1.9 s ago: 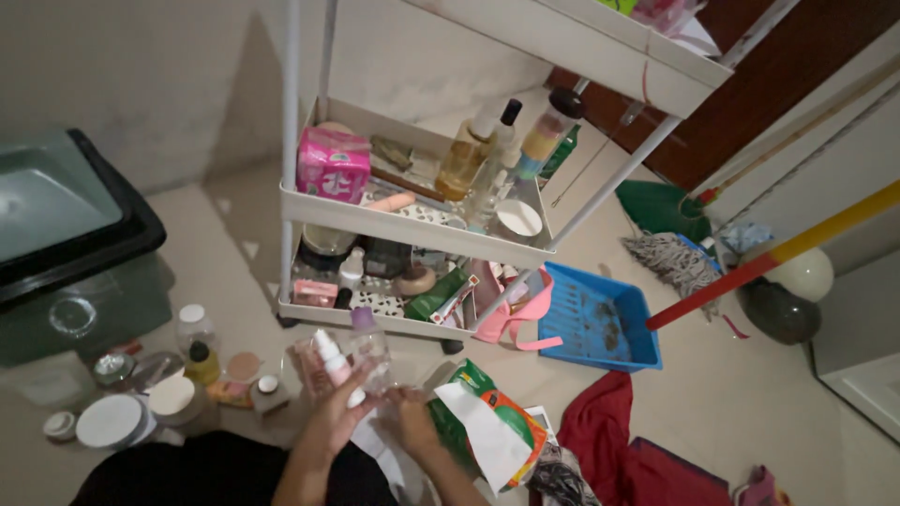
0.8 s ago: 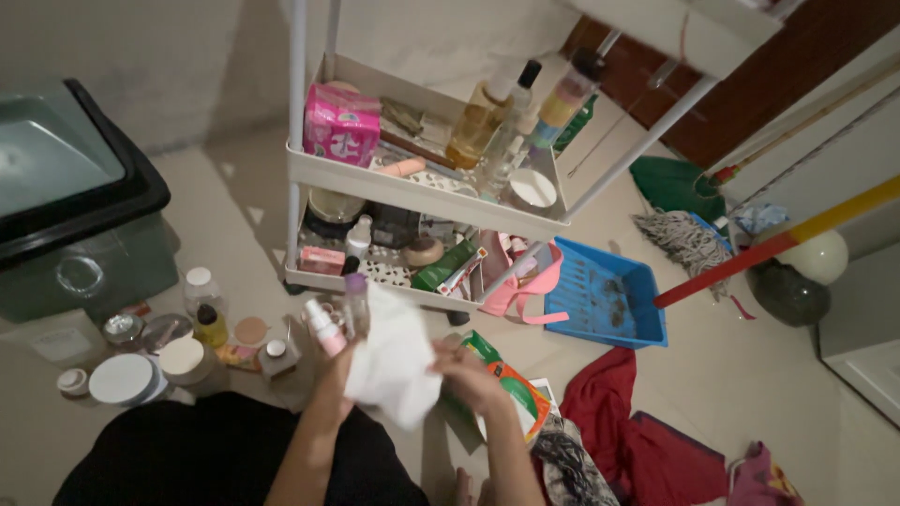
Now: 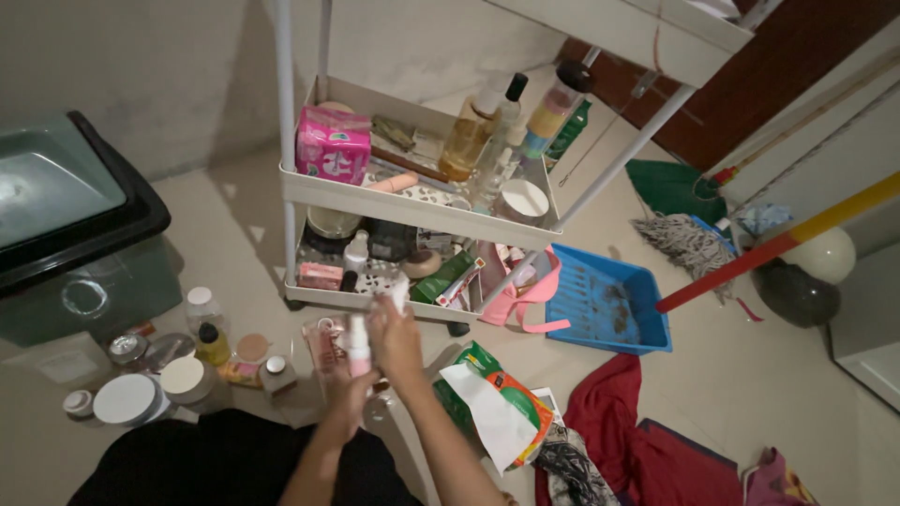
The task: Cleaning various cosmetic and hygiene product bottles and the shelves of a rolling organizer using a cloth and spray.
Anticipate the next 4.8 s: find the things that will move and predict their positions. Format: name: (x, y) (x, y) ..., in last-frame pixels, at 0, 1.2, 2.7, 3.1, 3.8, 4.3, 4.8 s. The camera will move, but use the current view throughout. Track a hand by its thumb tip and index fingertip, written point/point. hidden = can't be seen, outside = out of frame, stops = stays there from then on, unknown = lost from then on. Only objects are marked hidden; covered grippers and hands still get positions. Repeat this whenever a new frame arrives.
clear bottle with purple cap: (380, 351) (354, 344) (375, 355) (383, 362) (395, 367) (393, 340) (378, 366)
small pink spray bottle with white top: (359, 354) (320, 355) (336, 352) (353, 351) (372, 356) hidden hidden
white wet wipe: (395, 295) (360, 301) (394, 363) (415, 359) (399, 379) (389, 363) (392, 387)
left hand: (378, 367)/(375, 353) (334, 344)/(348, 325) (358, 345)/(332, 325) (380, 353)/(361, 332) (391, 358)/(378, 338) unknown
right hand: (368, 317)/(370, 297) (341, 296)/(345, 295) (394, 339)/(386, 354) (426, 360)/(410, 372) (410, 338)/(391, 359) (403, 345)/(380, 342) (405, 377)/(392, 389)

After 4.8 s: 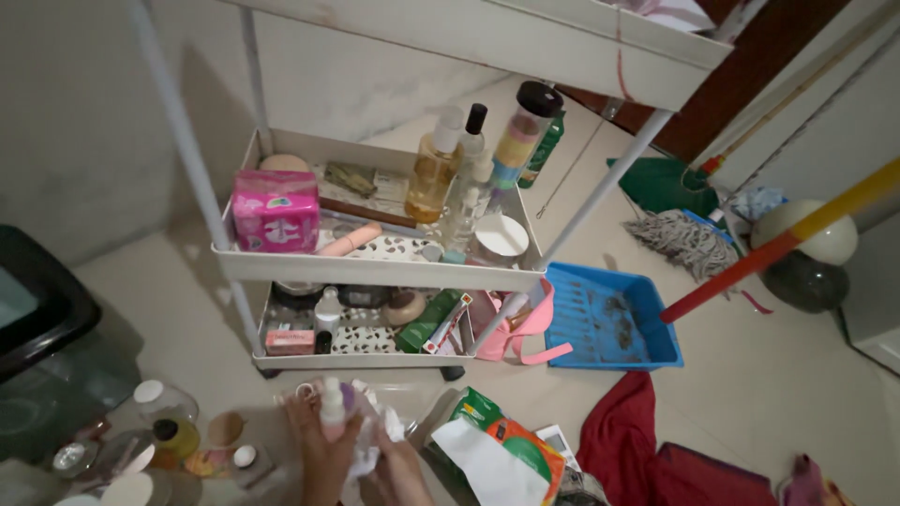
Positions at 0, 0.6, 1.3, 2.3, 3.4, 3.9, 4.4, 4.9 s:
clear bottle with purple cap: (363, 415) (348, 404) (366, 413) (390, 409) (434, 208) (444, 201) (434, 202) (434, 202)
small pink spray bottle with white top: hidden (298, 409) (322, 411) (365, 326) (396, 183) (401, 223) (405, 296) (399, 293)
white wet wipe: (380, 436) (371, 425) (402, 386) (438, 346) (459, 175) (480, 170) (420, 265) (451, 274)
right hand: (393, 425)/(381, 437) (392, 399)/(361, 401) (389, 402)/(390, 399) (409, 369)/(403, 330) (437, 184)/(440, 160) (456, 160)/(453, 154) (402, 250)/(383, 273) (477, 237)/(430, 255)

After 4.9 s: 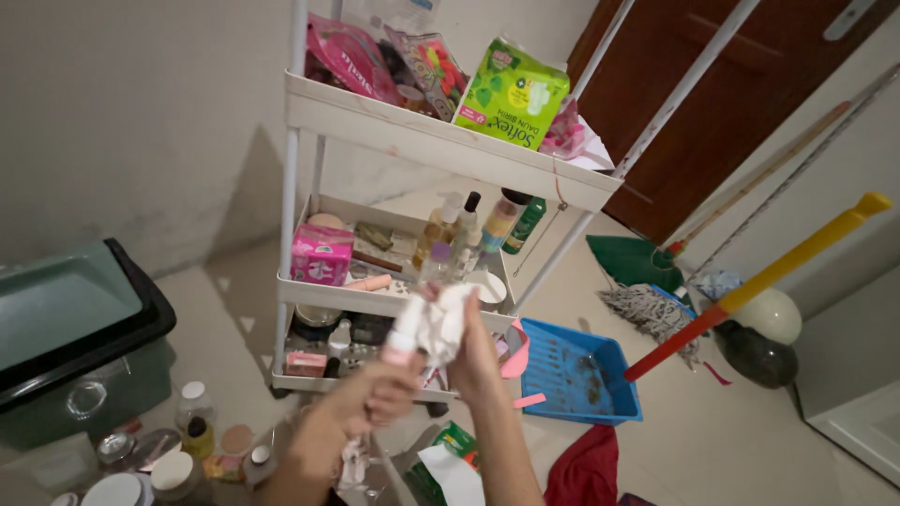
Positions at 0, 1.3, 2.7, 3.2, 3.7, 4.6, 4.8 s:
small pink spray bottle with white top: (402, 337) (357, 327) (472, 274) (465, 277) stops
white wet wipe: (444, 323) (385, 368) (463, 402) (496, 273) (448, 342) (404, 356) (396, 359)
round peach powder compact: (401, 346) (401, 346) (401, 346) (401, 346) (401, 346) (386, 354) (383, 356)
left hand: (415, 379)/(415, 368) (353, 323)/(373, 319) (467, 282)/(474, 261) (465, 285)/(461, 268) (374, 345)/(372, 335) (368, 443)/(365, 434) (368, 431)/(371, 428)
right hand: (465, 295)/(429, 308) (376, 387)/(376, 352) (482, 371)/(469, 387) (477, 273)/(489, 262) (434, 337)/(462, 325) (397, 364)/(395, 348) (385, 370)/(396, 353)

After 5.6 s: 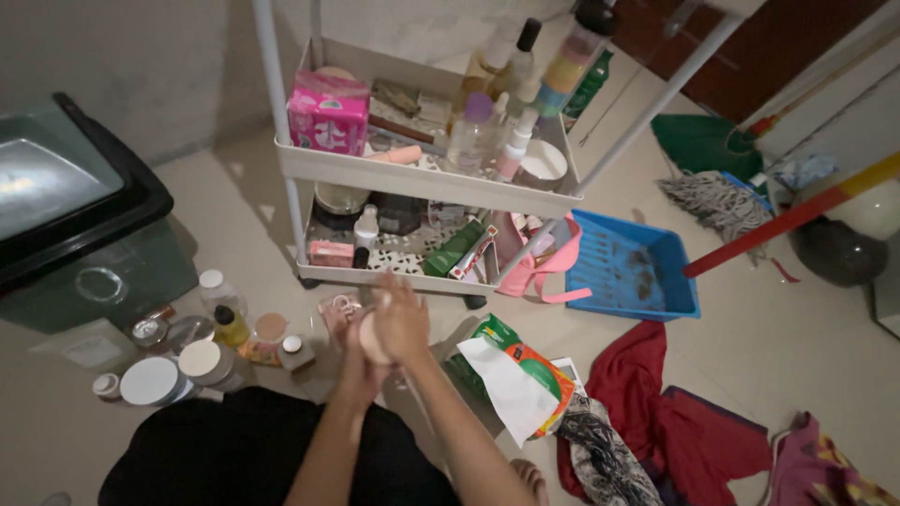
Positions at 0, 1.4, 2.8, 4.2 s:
round peach powder compact: (374, 337) (368, 342) (348, 89) (429, 156)
left hand: (357, 315)/(381, 304) (358, 321)/(366, 311) (306, 68)/(341, 68) (394, 161)/(375, 92)
right hand: (383, 298)/(380, 282) (383, 329)/(387, 306) (384, 106)/(386, 82) (445, 150)/(412, 117)

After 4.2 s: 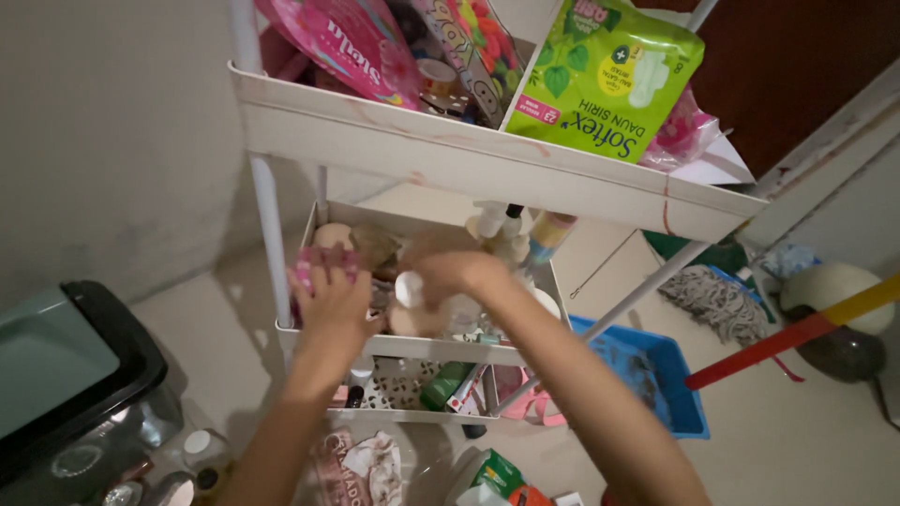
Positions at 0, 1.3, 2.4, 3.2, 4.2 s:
white wet wipe: hidden (395, 297) (264, 495) (281, 459) (351, 490)
peach-pink mascara tube: hidden (347, 292) (203, 402) (197, 416) (268, 451)
left hand: (383, 320)/(362, 258) (349, 329)/(331, 288) (156, 362)/(197, 342) (195, 378)/(191, 379) (99, 422)/(99, 380)
right hand: (433, 308)/(400, 275) (361, 273)/(370, 271) (235, 424)/(239, 438) (256, 444)/(254, 409) (330, 437)/(323, 411)

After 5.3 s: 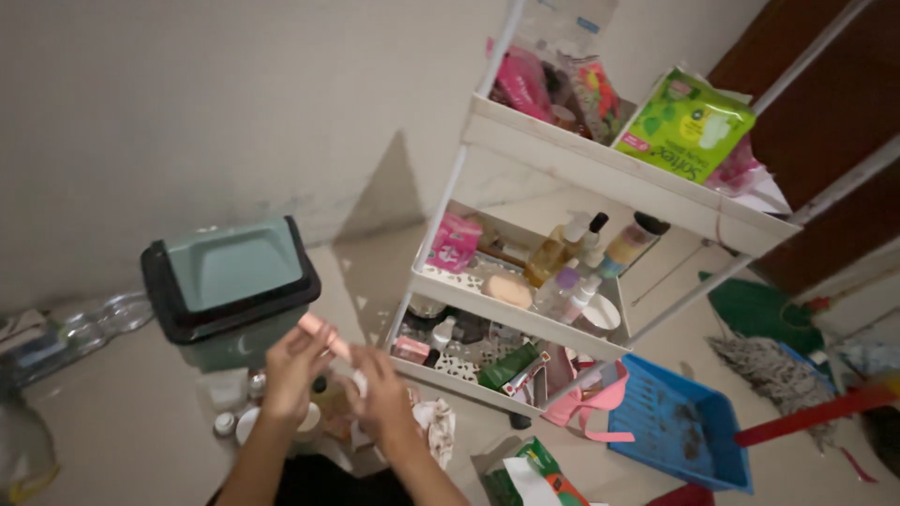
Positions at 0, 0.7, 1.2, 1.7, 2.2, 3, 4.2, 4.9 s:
white wet wipe: (360, 384) (358, 362) (369, 392) (474, 214) (450, 171) (444, 184) (464, 269) (433, 243)
peach-pink mascara tube: (328, 339) (331, 346) (340, 342) hidden hidden hidden (377, 401) (377, 401)
left hand: (324, 333)/(329, 329) (332, 345)/(334, 344) (336, 335)/(338, 324) (357, 372)/(350, 359) (358, 398)/(351, 387) (357, 358)/(353, 354) (452, 176)/(454, 169) (454, 179)/(460, 179)
right hand: (339, 373)/(355, 350) (340, 360)/(345, 355) (357, 351)/(352, 361) (478, 207)/(514, 205) (461, 152)/(464, 148) (458, 155)/(456, 146) (412, 254)/(418, 246) (407, 267)/(413, 251)

